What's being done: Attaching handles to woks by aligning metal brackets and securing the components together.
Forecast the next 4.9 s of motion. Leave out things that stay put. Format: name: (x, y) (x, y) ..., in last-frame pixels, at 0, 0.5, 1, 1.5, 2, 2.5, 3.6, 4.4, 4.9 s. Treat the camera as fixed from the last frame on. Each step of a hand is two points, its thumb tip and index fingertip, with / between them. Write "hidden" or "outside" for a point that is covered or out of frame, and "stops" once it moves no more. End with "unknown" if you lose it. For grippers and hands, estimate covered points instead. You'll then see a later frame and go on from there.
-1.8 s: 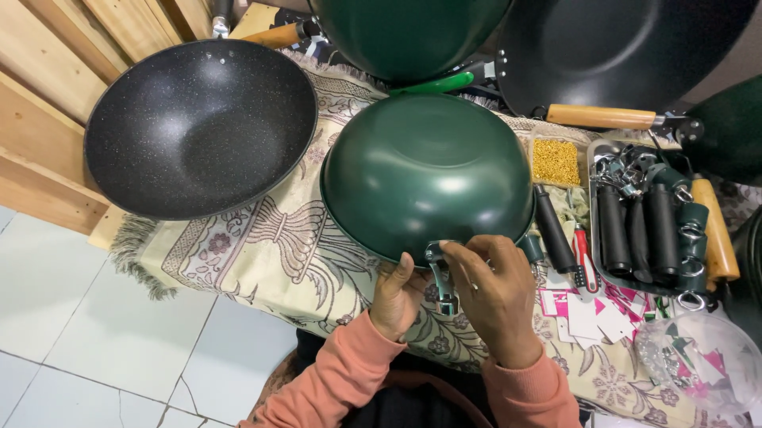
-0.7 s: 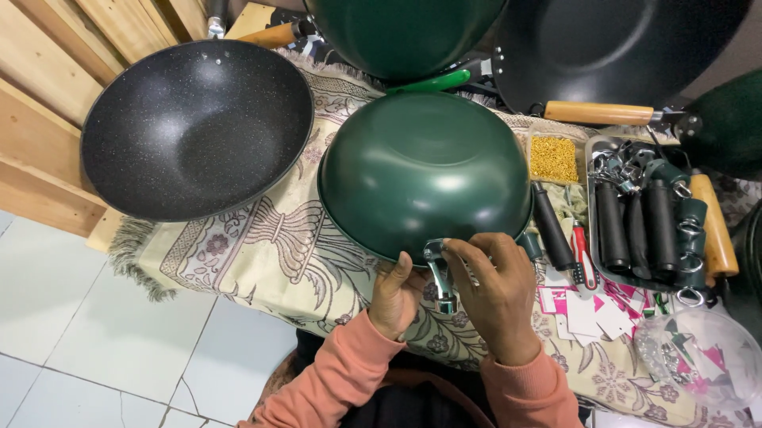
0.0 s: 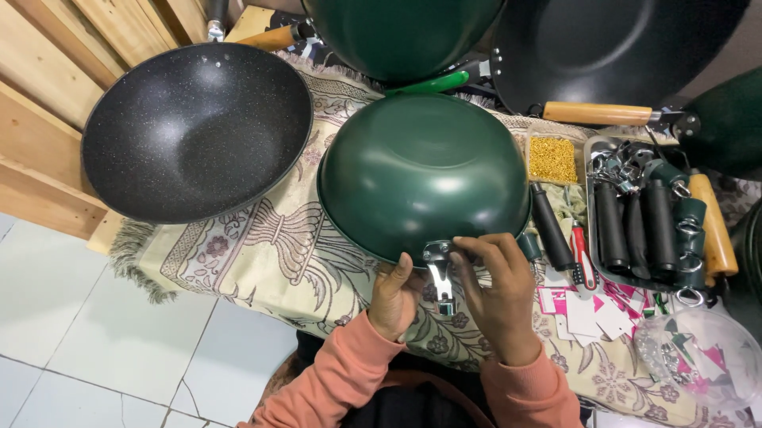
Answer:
green wok with black speckled interior: (423, 178) (424, 183) (422, 190) (385, 185) (455, 196) (429, 193) (416, 179) stops
left hand: (405, 247)/(412, 223) (424, 259)/(415, 227) (435, 275)/(424, 241) (447, 333)/(451, 311) (487, 380)/(501, 334) (494, 306)/(511, 273) (496, 261)/(491, 238) (463, 266)/(468, 263) (499, 314)/(499, 303)
right hand: (458, 248)/(456, 241) (508, 268)/(534, 234) (503, 272)/(535, 233) (484, 289)/(514, 238) (448, 316)/(451, 297) (453, 313)/(455, 293) (498, 311)/(518, 272) (496, 293)/(518, 273) (562, 277)/(561, 253)

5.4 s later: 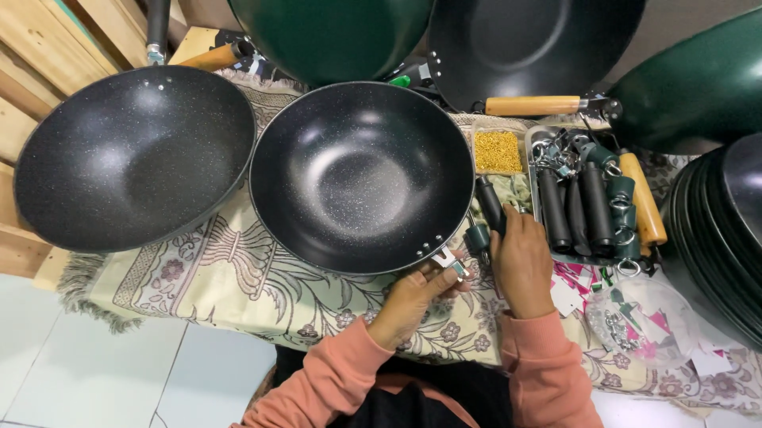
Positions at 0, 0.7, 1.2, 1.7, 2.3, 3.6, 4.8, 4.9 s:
black handle grip: (493, 210) (530, 284) (528, 306) (518, 317) (507, 318) (490, 306) (512, 306) (511, 305)
left hand: (452, 279)/(457, 261) (450, 271)/(458, 253) (452, 271)/(459, 252) (450, 273)/(459, 253) (451, 273)/(459, 253) (460, 286)/(471, 261) (471, 271)/(478, 254) (470, 271)/(478, 255)
right hand: (495, 236)/(505, 208) (529, 309)/(537, 275) (530, 327)/(537, 297) (519, 332)/(526, 318) (509, 333)/(519, 325) (489, 321)/(498, 308) (492, 255)/(497, 258) (502, 257)/(505, 259)

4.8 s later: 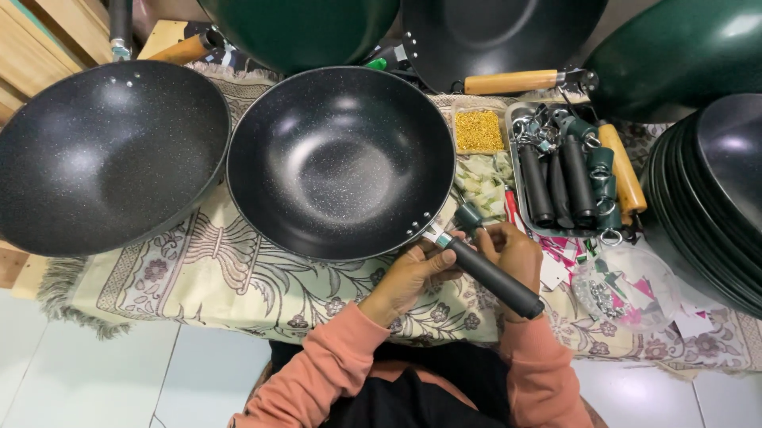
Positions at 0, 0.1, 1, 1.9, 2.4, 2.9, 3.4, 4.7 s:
black handle grip: (494, 278) (493, 278) (510, 252) stops
green end cap with ring bolt: (468, 218) (473, 216) (640, 318) (620, 309) (576, 290) (576, 292) (579, 286) (574, 284)
left hand: (456, 250)/(463, 233) (456, 250)/(463, 234) (467, 235)/(473, 218) (466, 237)/(472, 221) (467, 237)/(473, 225) (564, 310)/(563, 264) (563, 291)/(555, 254) (554, 288)/(551, 254)
right hand: (478, 235)/(484, 237) (488, 235)/(492, 237) (676, 333)/(672, 330) (665, 320)/(660, 318) (616, 299)/(612, 297) (611, 301)/(609, 301) (613, 301)/(611, 300) (595, 313)/(619, 294)

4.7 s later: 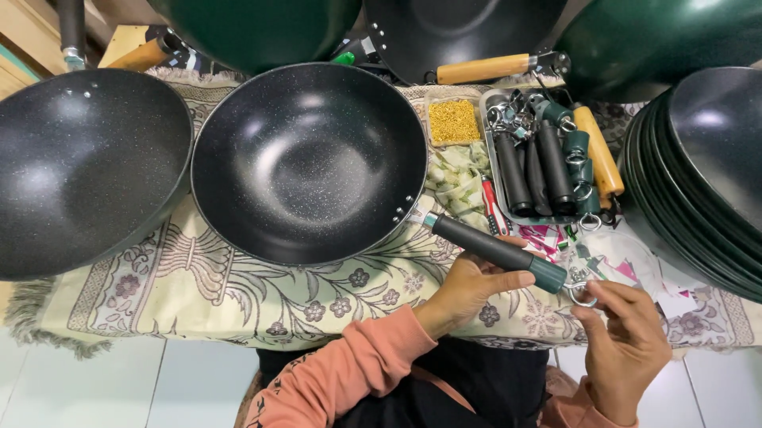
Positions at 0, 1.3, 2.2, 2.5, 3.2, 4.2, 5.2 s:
right hand: (572, 302)/(594, 282) (596, 286)/(593, 281) (575, 297)/(589, 289) (585, 286)/(594, 275) (593, 282)/(603, 283) (565, 291)/(582, 286) (568, 291)/(589, 286)

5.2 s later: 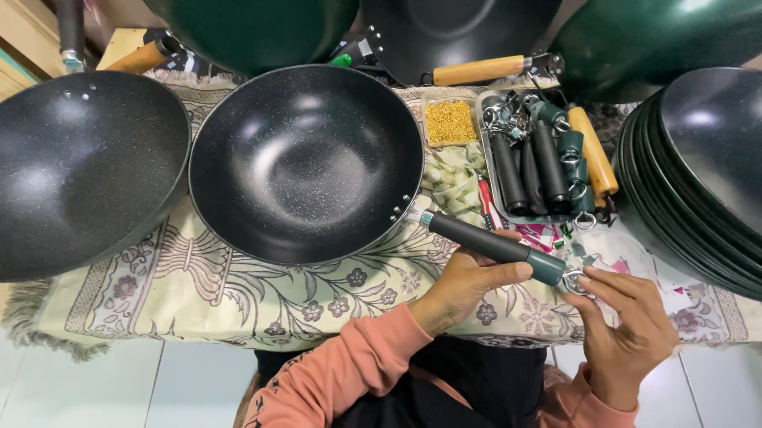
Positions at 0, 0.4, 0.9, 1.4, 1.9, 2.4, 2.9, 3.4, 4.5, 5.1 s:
right hand: (564, 287)/(584, 282) (574, 280)/(580, 283) (590, 267)/(596, 265) (557, 285)/(574, 276) (586, 268)/(587, 264) (558, 292)/(582, 266) (589, 264)/(564, 293) (567, 283)/(573, 273) (577, 269)/(554, 303) (563, 283)/(567, 277)

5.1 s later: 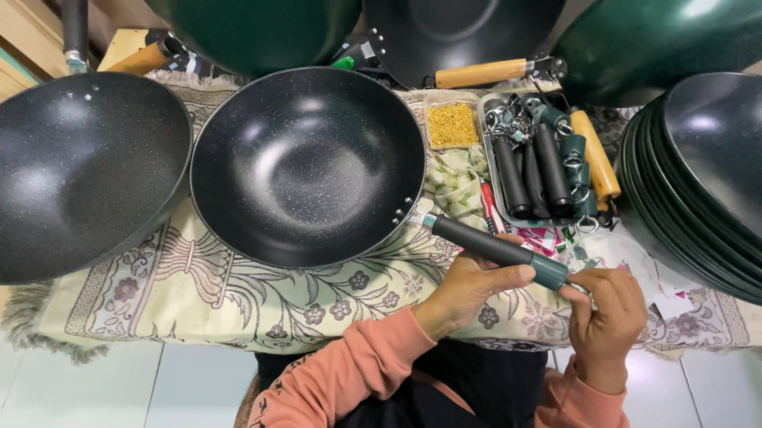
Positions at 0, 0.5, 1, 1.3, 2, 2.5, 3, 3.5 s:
right hand: (568, 287)/(571, 281) (556, 303)/(586, 273) (579, 273)/(562, 308) (556, 301)/(588, 271) (566, 296)/(578, 276) (581, 278)/(577, 300) (580, 265)/(565, 301) (572, 263)/(565, 299)

